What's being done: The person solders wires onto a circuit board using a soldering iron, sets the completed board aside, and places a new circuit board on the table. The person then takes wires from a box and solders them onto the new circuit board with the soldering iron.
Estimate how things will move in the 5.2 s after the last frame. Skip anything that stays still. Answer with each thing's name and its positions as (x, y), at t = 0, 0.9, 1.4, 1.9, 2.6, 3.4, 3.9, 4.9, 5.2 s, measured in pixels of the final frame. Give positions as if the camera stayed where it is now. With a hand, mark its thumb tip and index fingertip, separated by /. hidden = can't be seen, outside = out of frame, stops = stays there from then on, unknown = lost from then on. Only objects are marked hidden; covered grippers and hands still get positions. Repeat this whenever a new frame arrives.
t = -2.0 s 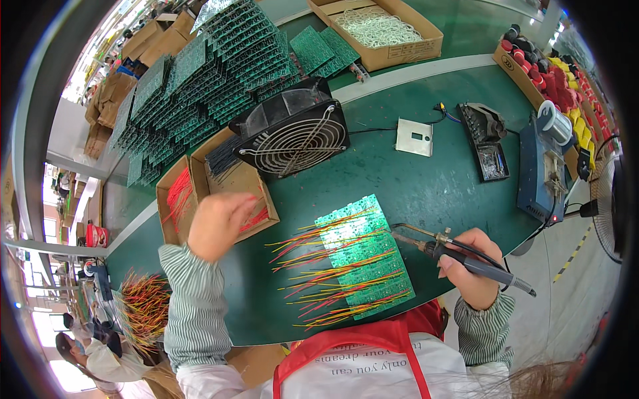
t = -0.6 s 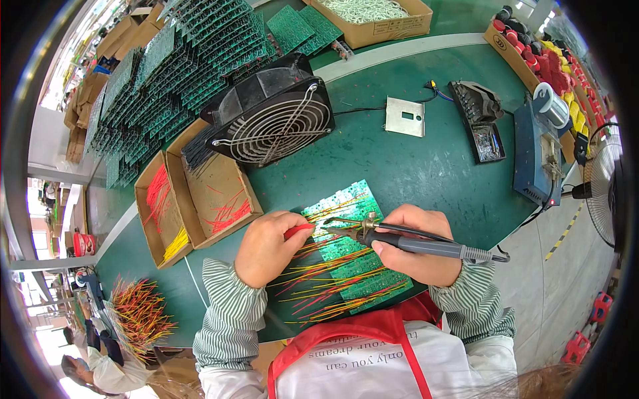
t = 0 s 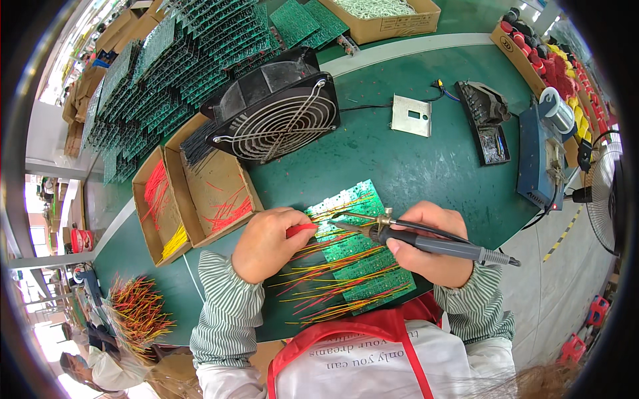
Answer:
grey soldering iron: (419, 242) (425, 238) (444, 234) (447, 233) (456, 228) (427, 269) (415, 266) (422, 265) (437, 263)
bunch of red wires: (301, 228) (320, 221) (333, 216) (336, 213) (354, 206) (311, 254) (311, 254) (311, 253) (330, 250)
left hand: (310, 232)/(306, 226) (328, 223)/(322, 219) (338, 218)/(333, 213) (345, 217)/(338, 211) (360, 210)/(355, 204) (318, 255)/(313, 250) (321, 255)/(314, 252) (320, 256)/(314, 252) (332, 251)/(327, 246)
right hand: (391, 246)/(401, 231) (401, 242)/(410, 227) (420, 237)/(427, 224) (421, 234)/(428, 222) (434, 227)/(440, 217) (405, 271)/(416, 259) (391, 269)/(402, 256) (400, 270)/(411, 257) (414, 264)/(424, 253)

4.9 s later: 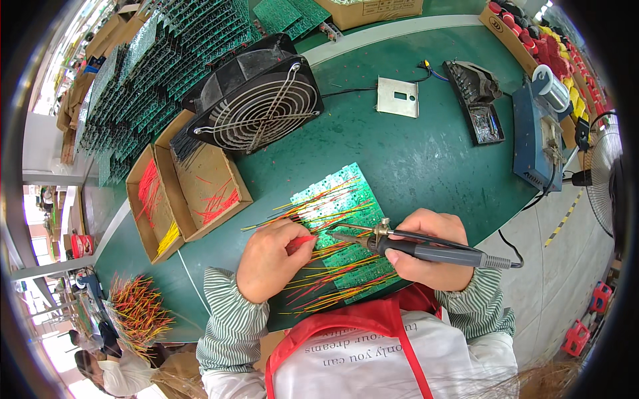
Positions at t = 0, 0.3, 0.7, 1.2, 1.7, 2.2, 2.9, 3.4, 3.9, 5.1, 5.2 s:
grey soldering iron: (414, 249) (430, 246) (425, 245) (444, 244) (444, 240) (458, 239) (458, 235) (465, 238) (424, 274) (438, 269) (435, 268)
bunch of red wires: (302, 240) (319, 236) (322, 232) (316, 225) (339, 224) (330, 215) (359, 211) (354, 213) (311, 263) (331, 254) (333, 253)
left hand: (310, 244)/(305, 240) (321, 237)/(316, 233) (328, 234)/(321, 230) (322, 229)/(319, 223) (342, 227)/(338, 222) (331, 222)/(332, 214) (361, 216)/(356, 211) (357, 219)/(351, 215) (319, 263)/(314, 258) (337, 257)/(332, 252) (338, 256)/(333, 252)
right hand: (391, 255)/(402, 241) (405, 249)/(416, 236) (401, 249)/(411, 237) (419, 246)/(429, 232) (421, 241)/(428, 228) (436, 242)/(444, 228) (437, 236)/(444, 223) (443, 240)/(450, 226) (403, 281)/(413, 266) (414, 272)/(425, 260) (413, 272)/(423, 260)

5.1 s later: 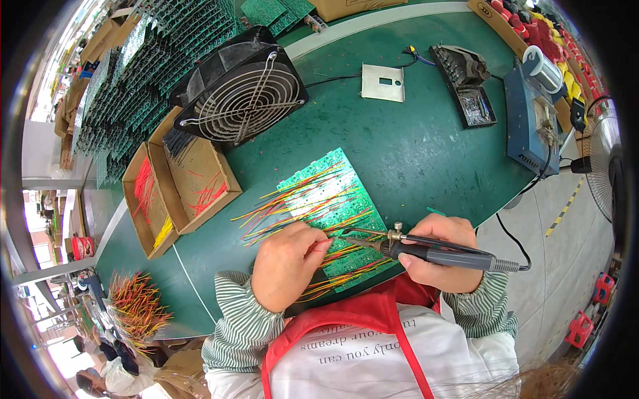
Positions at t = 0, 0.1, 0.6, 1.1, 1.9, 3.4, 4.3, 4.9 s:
grey soldering iron: (427, 253) (424, 253) (437, 252) (443, 248) (462, 243) (398, 272) (399, 264) (417, 272)
bunch of red wires: (319, 242) (321, 241) (310, 235) (342, 233) (360, 228) (241, 253) stops
left hand: (326, 245)/(320, 240) (326, 244)/(321, 240) (316, 241)/(311, 236) (343, 238)/(337, 234) (356, 231)/(351, 226) (239, 250)/(237, 245) (215, 256)/(215, 257) (294, 258)/(289, 254)
right hand: (402, 257)/(414, 245) (401, 257)/(412, 244) (412, 256)/(424, 244) (420, 251)/(431, 238) (439, 247)/(449, 232) (379, 278)/(389, 256) (374, 269)/(387, 243) (393, 279)/(402, 260)

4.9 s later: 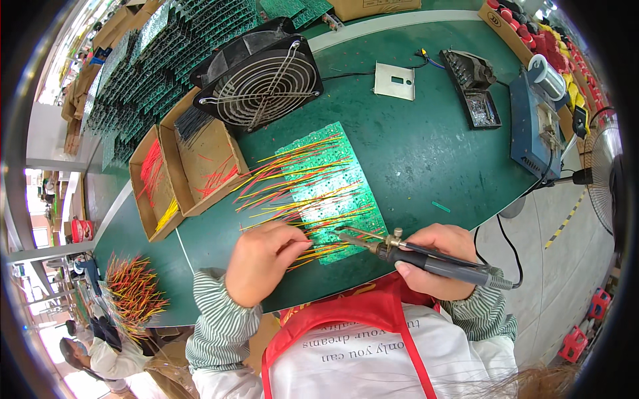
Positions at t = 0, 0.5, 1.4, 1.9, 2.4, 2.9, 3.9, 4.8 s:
grey soldering iron: (424, 260) (406, 255) (422, 251) (431, 248) (443, 248) (447, 243) (458, 247) (460, 243)
bunch of red wires: (245, 230) (245, 230) (245, 230) (245, 230) (245, 230) (245, 230) (222, 243) (360, 216)
left hand: (302, 243)/(297, 238) (313, 241)/(307, 237) (328, 236)/(324, 231) (326, 233)/(322, 230) (344, 229)/(339, 226) (342, 229)/(336, 226) (225, 246)/(222, 242) (360, 220)/(352, 219)
right hand: (400, 267)/(410, 248) (383, 260)/(393, 244) unknown

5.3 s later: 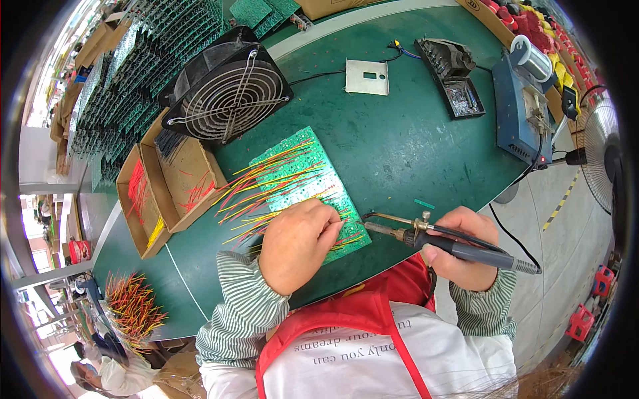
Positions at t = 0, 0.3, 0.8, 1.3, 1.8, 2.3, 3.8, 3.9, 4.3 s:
grey soldering iron: (451, 247) (424, 278) (395, 283) (402, 282) (414, 278) (417, 275) (443, 257) (444, 257) (453, 259)
bunch of red wires: (333, 223) (300, 266) (295, 270) (295, 268) (310, 266) (311, 263) hidden hidden hidden
left hand: (337, 225)/(331, 223) (300, 265)/(297, 261) (303, 271)/(298, 268) (304, 272)/(299, 269) (315, 265)/(310, 262) (316, 264)/(311, 261) (192, 182)/(190, 178) (201, 192)/(199, 187) (195, 191)/(190, 190)
right hand: (426, 251)/(437, 236) (399, 281)/(411, 268) (372, 288)/(380, 274) (378, 287)/(388, 273) (392, 281)/(404, 269) (394, 279)/(407, 265) (418, 260)/(429, 244) (419, 261)/(431, 245) (428, 262)/(439, 248)

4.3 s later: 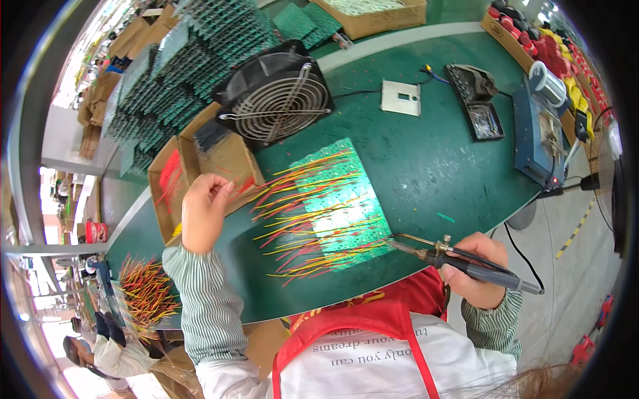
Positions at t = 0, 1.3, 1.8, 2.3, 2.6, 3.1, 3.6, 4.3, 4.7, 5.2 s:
grey soldering iron: (467, 267) (461, 269) (451, 278) (460, 274) (469, 274) (462, 272) (480, 257) (488, 228) (424, 196) (420, 192)
green circuit board with soldered wires: (338, 204) (338, 204) (338, 204) (338, 204) (338, 204) (338, 204) (338, 204) (260, 220) (106, 297) (119, 312)
left hand: (231, 188)/(226, 187) (314, 241)/(310, 237) (357, 259)/(353, 256) (357, 260)/(352, 258) (369, 256)/(365, 253) (370, 255)/(367, 252) (341, 218)/(333, 205) (214, 238)/(202, 224) (117, 328)/(119, 330) (174, 314)/(160, 321)
right hand: (444, 269)/(455, 256) (438, 271)/(450, 258) (429, 279)/(440, 269) (438, 281)/(450, 266) (447, 277)/(457, 263) (443, 276)/(454, 262) (460, 258)/(469, 246) (474, 224)/(479, 216) (452, 213)/(457, 202) (412, 180)/(419, 171)

